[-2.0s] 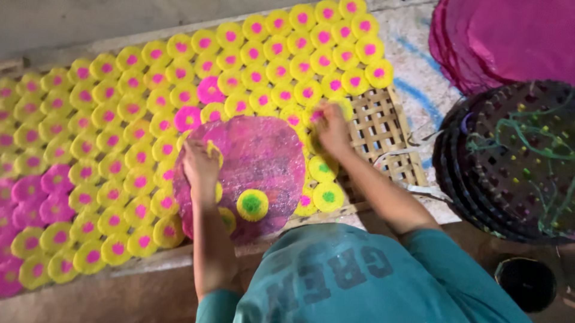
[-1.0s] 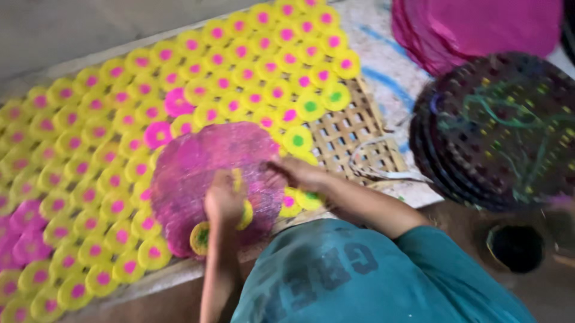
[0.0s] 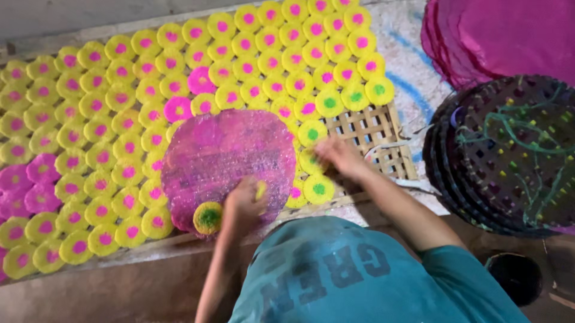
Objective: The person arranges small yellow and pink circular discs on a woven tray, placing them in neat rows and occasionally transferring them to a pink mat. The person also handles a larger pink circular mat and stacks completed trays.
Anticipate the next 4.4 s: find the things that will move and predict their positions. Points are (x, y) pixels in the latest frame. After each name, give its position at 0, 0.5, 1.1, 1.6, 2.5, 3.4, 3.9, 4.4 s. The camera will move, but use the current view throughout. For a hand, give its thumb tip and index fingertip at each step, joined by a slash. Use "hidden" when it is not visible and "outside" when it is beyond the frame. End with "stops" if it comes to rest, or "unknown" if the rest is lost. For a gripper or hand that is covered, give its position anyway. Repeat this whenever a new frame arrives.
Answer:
round pink mesh mat: (229, 170) (229, 170) (225, 177) (230, 173) (517, 27) (508, 36) stops
dark woven lid with green string: (526, 153) (526, 153) (526, 153) (526, 153) (526, 153) (435, 87) (380, 34) outside
small blue cup: hidden hidden hidden hidden hidden (570, 104) (557, 112) outside
small dark teal cup: hidden hidden hidden hidden hidden (490, 148) (490, 148) outside
yellow disc with green center: (261, 189) (332, 130) (341, 120) stops
yellow disc with green center: (208, 217) (206, 219) (309, 168) (357, 125) (372, 113) stops
left hand: (266, 192)/(259, 185) (209, 214)/(191, 200) (295, 197)/(283, 181) (279, 189)/(279, 171) (468, 159)/(468, 137) (351, 130)/(345, 117) (329, 97)/(320, 87) (417, 37)/(407, 32)
right hand: (321, 149)/(320, 150) (338, 131)/(337, 116) (316, 164)/(311, 159) (340, 126)/(352, 108) outside outside (539, 128)/(546, 98) outside

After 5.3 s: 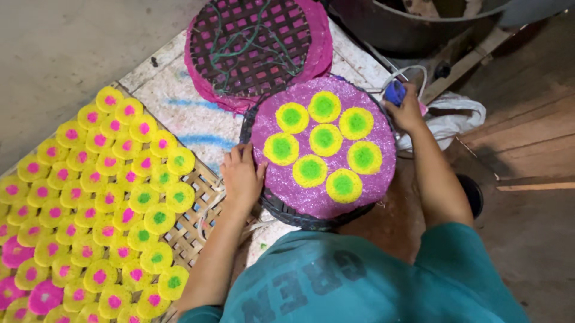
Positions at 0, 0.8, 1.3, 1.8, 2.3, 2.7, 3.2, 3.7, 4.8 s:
round pink mesh mat: (323, 146) (327, 145) (314, 169) outside (75, 322) stops
white tray strap: (207, 220) (207, 220) (207, 220) (207, 220) (208, 190) (89, 316) stops
yellow disc with green center: (356, 123) (355, 125) (317, 152) (100, 293) (115, 275) (133, 269) (190, 183) (172, 194) (172, 194)
yellow disc with green center: (324, 107) (323, 108) (287, 136) (63, 296) (59, 293) (59, 293) (93, 265) (154, 251) (160, 250)
yellow disc with green center: (325, 139) (327, 139) (307, 155) (94, 312) (93, 306) (93, 306) (93, 306) (93, 306) (187, 267)
yellow disc with green center: (364, 157) (368, 155) (342, 175) (128, 310) (135, 300) (135, 300) (135, 300) (135, 300) (138, 291)
yellow disc with green center: (292, 118) (293, 117) (279, 128) outside outside stops
yellow disc with green center: (281, 148) (287, 147) (283, 148) outside outside stops
yellow disc with green center: (310, 170) (315, 170) (303, 184) outside outside stops
yellow disc with green center: (344, 186) (350, 183) (330, 205) outside outside stops
left hand: (266, 162)/(251, 143) (261, 146)/(258, 138) (269, 145)/(268, 122) outside (115, 281)/(94, 273) (144, 277)/(130, 268) (90, 265)/(74, 261) (117, 286)/(103, 274) (127, 302)/(113, 298)
right hand: (383, 102)/(404, 83) (380, 131)/(384, 123) (382, 123)/(388, 111) (241, 192)/(236, 182) (253, 149)/(258, 140) (158, 246)/(157, 249) (197, 179)/(188, 167) (162, 248)/(158, 241) (185, 271)/(176, 257)

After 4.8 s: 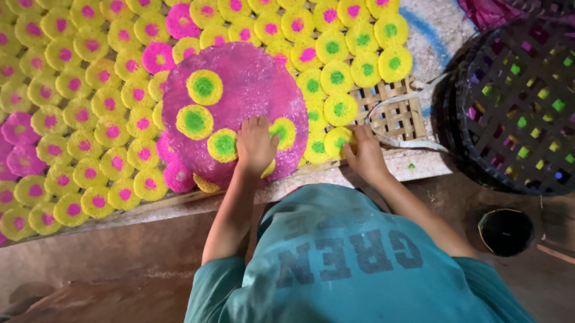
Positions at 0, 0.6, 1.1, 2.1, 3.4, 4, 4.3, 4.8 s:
white tray strap: (377, 121) (377, 121) (377, 121) (377, 121) (377, 121) (444, 93) (512, 98) (396, 130)
yellow disc with green center: (281, 133) (357, 113) (358, 104) (369, 111) stops
yellow disc with green center: (205, 87) (204, 90) (213, 91) (376, 141) stops
yellow disc with green center: (194, 121) (194, 121) (194, 121) (297, 160) (400, 107) stops
yellow disc with green center: (225, 144) (225, 144) (225, 144) (225, 144) (389, 128) (402, 140) stops
left hand: (277, 137)/(268, 124) (235, 91)/(213, 75) (223, 91)/(210, 86) (299, 163)/(299, 149) (339, 147)/(335, 129) (397, 130)/(393, 94) (394, 134)/(392, 101) (208, 152)/(184, 142)
right hand: (346, 145)/(349, 127) (360, 111)/(362, 96) (362, 106)/(366, 88) (333, 151)/(313, 155) (389, 132)/(390, 117) (439, 108)/(445, 81) (527, 85)/(553, 76) (307, 128)/(304, 115)

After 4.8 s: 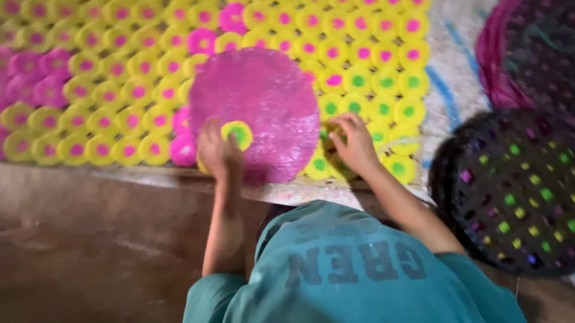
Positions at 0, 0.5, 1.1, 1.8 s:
round pink mesh mat: (254, 115) (272, 118) outside hidden
yellow disc with green center: (236, 135) (253, 141) (528, 195) hidden
left hand: (232, 134)/(213, 118) (225, 141)/(221, 137) (498, 162)/(498, 147) (137, 172)/(137, 165)
right hand: (330, 135)/(331, 122) (338, 103)/(342, 100) outside (271, 175)/(262, 174)

